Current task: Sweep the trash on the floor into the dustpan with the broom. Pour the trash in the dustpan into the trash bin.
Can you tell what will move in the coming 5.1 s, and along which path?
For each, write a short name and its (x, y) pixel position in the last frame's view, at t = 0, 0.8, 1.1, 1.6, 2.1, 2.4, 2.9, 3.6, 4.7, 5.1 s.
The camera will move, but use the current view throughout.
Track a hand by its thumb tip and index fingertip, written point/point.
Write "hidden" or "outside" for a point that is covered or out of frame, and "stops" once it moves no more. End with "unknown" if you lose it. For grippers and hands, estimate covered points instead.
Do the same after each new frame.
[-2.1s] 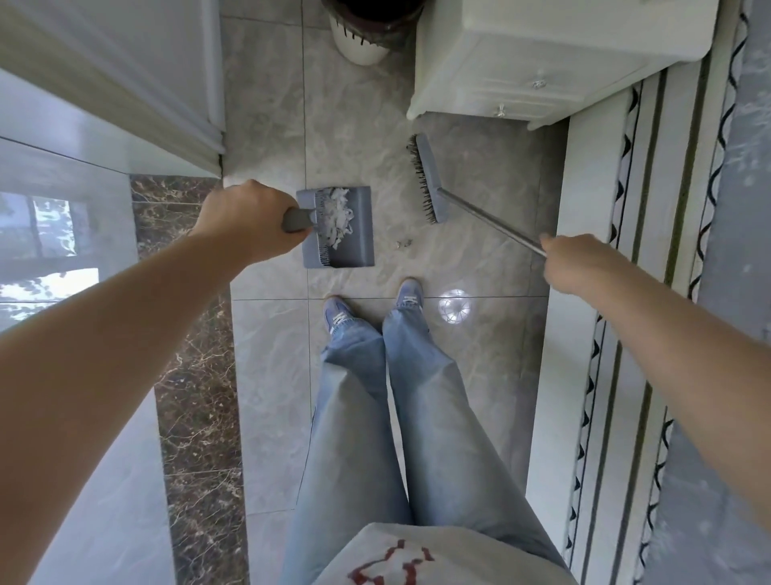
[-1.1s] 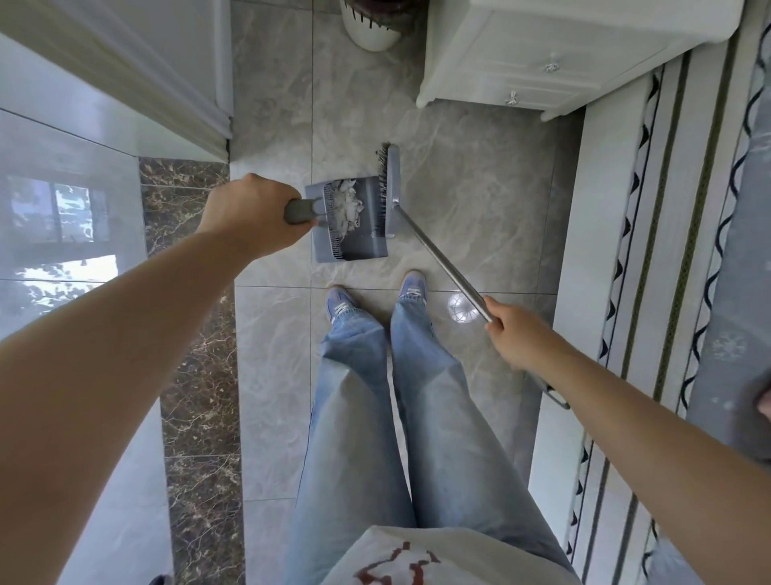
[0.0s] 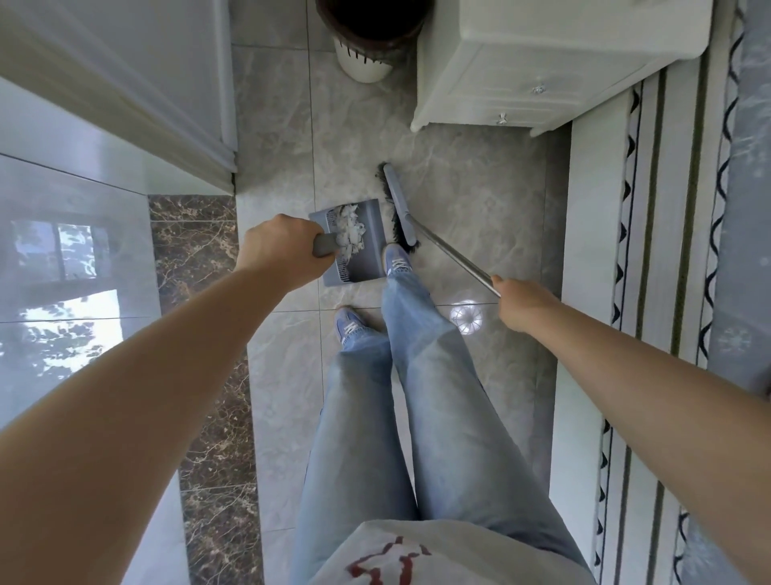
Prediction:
gray broom with metal handle: (411, 218) (438, 140) (429, 166) (446, 224) (423, 267) (434, 252) (417, 231) (471, 156) (454, 164) (454, 137)
gray long-handled dustpan: (351, 242) (346, 244) (351, 247) (364, 245) (372, 250) (372, 253) (352, 253) (322, 199) (330, 172) (284, 183)
pile of white paper scraps: (349, 233) (346, 233) (348, 234) (359, 236) (370, 240) (370, 243) (349, 249) (303, 199) (312, 171) (262, 182)
left hand: (335, 237)/(305, 256) (332, 237)/(306, 254) (341, 244)/(312, 260) (343, 244)/(314, 262) (347, 248)/(312, 269) (342, 264)/(307, 283) (300, 280)/(286, 318) (185, 286)/(198, 346) (121, 289)/(106, 374) (93, 291)/(111, 360)
right hand: (511, 303)/(497, 271) (625, 287)/(604, 242) (594, 311)/(595, 253) (502, 345)/(502, 333) (492, 404)/(491, 378) (530, 400)/(523, 372) (568, 392)/(548, 358) (632, 390)/(624, 337) (586, 365)/(578, 323) (596, 366)/(589, 319)

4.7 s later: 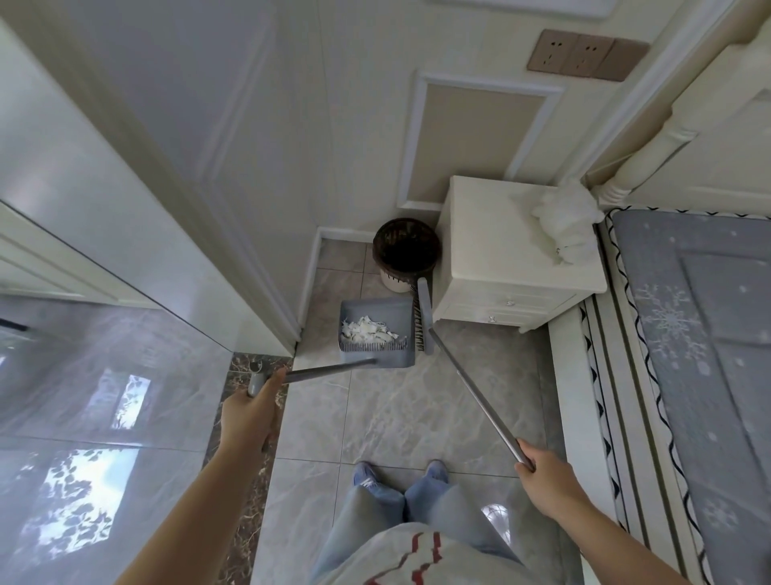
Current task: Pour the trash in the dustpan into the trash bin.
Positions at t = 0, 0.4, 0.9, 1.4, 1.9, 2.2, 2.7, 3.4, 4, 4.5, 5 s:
gray broom with metal handle: (435, 337) (433, 324) (410, 307) (381, 320) (381, 338) (397, 336) (420, 330) (390, 338) (407, 328) (453, 272) (458, 253)
gray long-handled dustpan: (376, 333) (358, 335) (332, 368) (356, 376) (341, 368) (365, 364) (362, 362) (321, 363) (334, 337) (391, 264) (403, 231)
pile of white paper scraps: (369, 332) (349, 334) (323, 364) (348, 371) (333, 363) (356, 359) (356, 355) (313, 357) (324, 331) (383, 258) (397, 226)
left hand: (281, 372)/(263, 410) (279, 368)/(264, 406) (305, 373)/(289, 402) (308, 379)/(290, 411) (309, 381)/(292, 409) (302, 395)/(279, 427) (284, 440)/(264, 463) (230, 485)/(223, 490) (246, 458)/(237, 475) (300, 346)/(294, 359) (313, 255)/(297, 274)
right hand: (519, 459)/(516, 435) (518, 453)/(516, 427) (512, 453)/(506, 422) (506, 470)/(495, 439) (516, 488)/(503, 448) (512, 471)/(503, 440) (505, 432)/(497, 427) (470, 391)/(454, 391) (488, 366)/(464, 369) (521, 316)/(501, 319) (510, 295)/(494, 297)

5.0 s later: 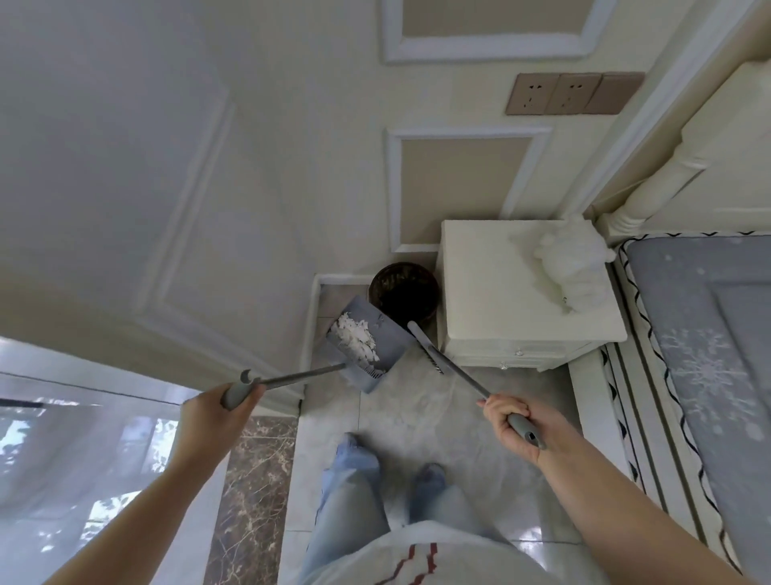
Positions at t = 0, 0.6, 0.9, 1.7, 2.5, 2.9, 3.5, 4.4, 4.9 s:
gray broom with metal handle: (434, 351) (408, 318) (408, 313) (419, 297) (414, 257) (403, 275) (398, 291) (417, 302) (417, 306)
gray long-handled dustpan: (364, 343) (345, 290) (346, 276) (388, 249) (391, 252) (382, 258) (371, 256) (388, 259) (385, 258)
pile of white paper scraps: (357, 338) (347, 291) (346, 280) (384, 255) (395, 246) (383, 259) (375, 256) (395, 268) (393, 277)
left hand: (260, 388)/(239, 420) (289, 267)/(271, 288) (304, 230)/(289, 246) (379, 233)/(361, 247) (392, 248)/(371, 250) (376, 242)/(353, 244) (376, 239)/(363, 231) (373, 326)/(362, 322) (403, 375)/(390, 379)
right hand: (494, 409)/(480, 399) (429, 355)/(439, 349) (418, 336)/(423, 327) (426, 327)/(439, 322) (455, 311)/(432, 310) (451, 345)/(437, 348) (433, 409)/(427, 415) (443, 410)/(441, 415) (440, 407)/(450, 398)

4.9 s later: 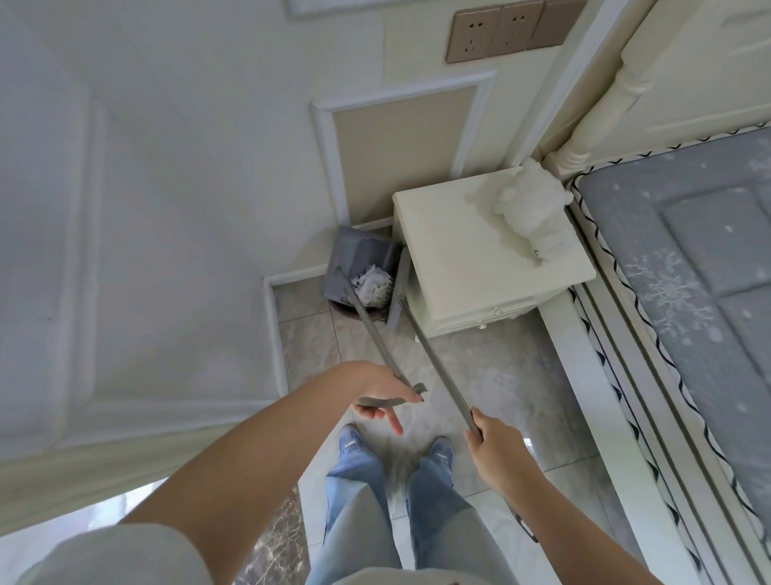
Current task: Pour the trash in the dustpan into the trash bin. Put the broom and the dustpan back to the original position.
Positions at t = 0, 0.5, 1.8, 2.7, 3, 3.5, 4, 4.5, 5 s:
gray broom with metal handle: (408, 314) (404, 307) (397, 291) (395, 311) (396, 296) (395, 301) (383, 289) (377, 290) (334, 307)
gray long-handled dustpan: (359, 269) (350, 256) (338, 231) (332, 256) (332, 258) (306, 248) (317, 263) (331, 293) (300, 305)
pile of white paper scraps: (372, 286) (370, 283) (361, 298) stops
left hand: (418, 398)/(402, 402) (421, 422)/(426, 415) (382, 408)/(381, 410) (367, 379)/(369, 387) (355, 364)/(362, 372) (325, 343)/(332, 347) (321, 344)/(326, 347) (333, 325)/(324, 335) (349, 308)/(353, 306)
right hand: (467, 422)/(470, 404) (478, 427)/(481, 401) (480, 486)/(477, 439) (483, 478)/(484, 448) (477, 445)/(480, 414) (485, 443)/(485, 413) (474, 429)/(473, 402) (443, 363)/(433, 372) (397, 324)/(389, 326)

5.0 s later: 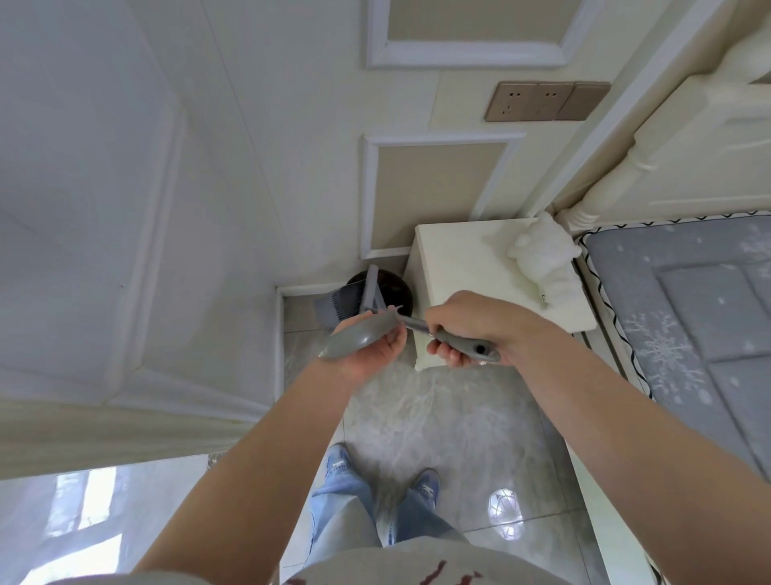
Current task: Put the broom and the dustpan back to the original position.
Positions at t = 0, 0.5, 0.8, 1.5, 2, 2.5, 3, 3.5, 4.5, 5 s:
gray broom with metal handle: (379, 310) (371, 294) (378, 297) (389, 298) (338, 318) (303, 317) (299, 299) (314, 280) (346, 283) (364, 235)
gray long-handled dustpan: (343, 306) (339, 307) (338, 307) (375, 362) (348, 350) (312, 355) (295, 337) (306, 314) (337, 314) (315, 285)
left hand: (385, 315)/(391, 314) (397, 313)/(412, 315) (388, 310)/(395, 308) (373, 300)/(384, 292) (327, 261)/(333, 258) (296, 252)/(306, 247) (274, 248)/(309, 272) (277, 226)/(263, 206) (304, 230)/(274, 221) (286, 212)/(254, 211)
right hand: (435, 332)/(425, 333) (434, 301)/(425, 309) (428, 306)/(419, 310) (390, 277)/(382, 299) (368, 275)/(329, 226) (283, 280)/(263, 250) (283, 238)/(273, 218) (296, 225)/(287, 206) (341, 214)/(348, 213) (390, 168)/(390, 169)

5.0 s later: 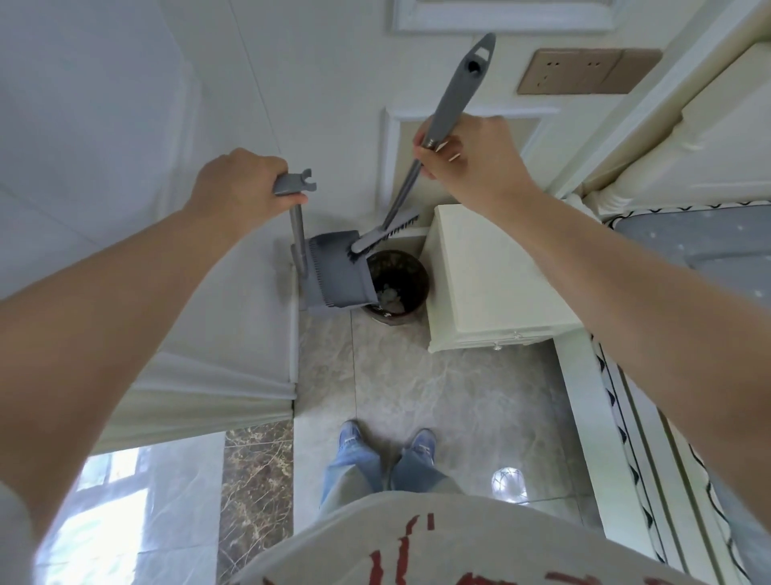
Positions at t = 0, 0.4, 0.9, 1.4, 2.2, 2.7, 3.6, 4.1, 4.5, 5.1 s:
gray broom with metal handle: (389, 223) (393, 228) (399, 248) (410, 283) (414, 258) (417, 254) (405, 271) (415, 311) (416, 299) (434, 259)
gray long-handled dustpan: (335, 273) (333, 266) (353, 282) (327, 269) (316, 282) (329, 286) (320, 300) (344, 291) (387, 309) (395, 309)
left hand: (307, 196)/(273, 194) (303, 194)/(269, 193) (339, 252)/(309, 248) (328, 262)/(305, 259) (312, 262)/(288, 261) (317, 245)/(285, 245) (305, 255)/(275, 255) (343, 252)/(313, 251) (396, 266)/(371, 260) (385, 257)/(361, 251)
right hand: (419, 151)/(419, 152) (426, 168)/(423, 167) (435, 220)/(428, 223) (439, 266)/(434, 274) (447, 250)/(437, 251) (459, 169)/(460, 170) (426, 205)/(424, 206) (439, 289)/(431, 289) (446, 287)/(439, 284) (492, 205)/(483, 199)

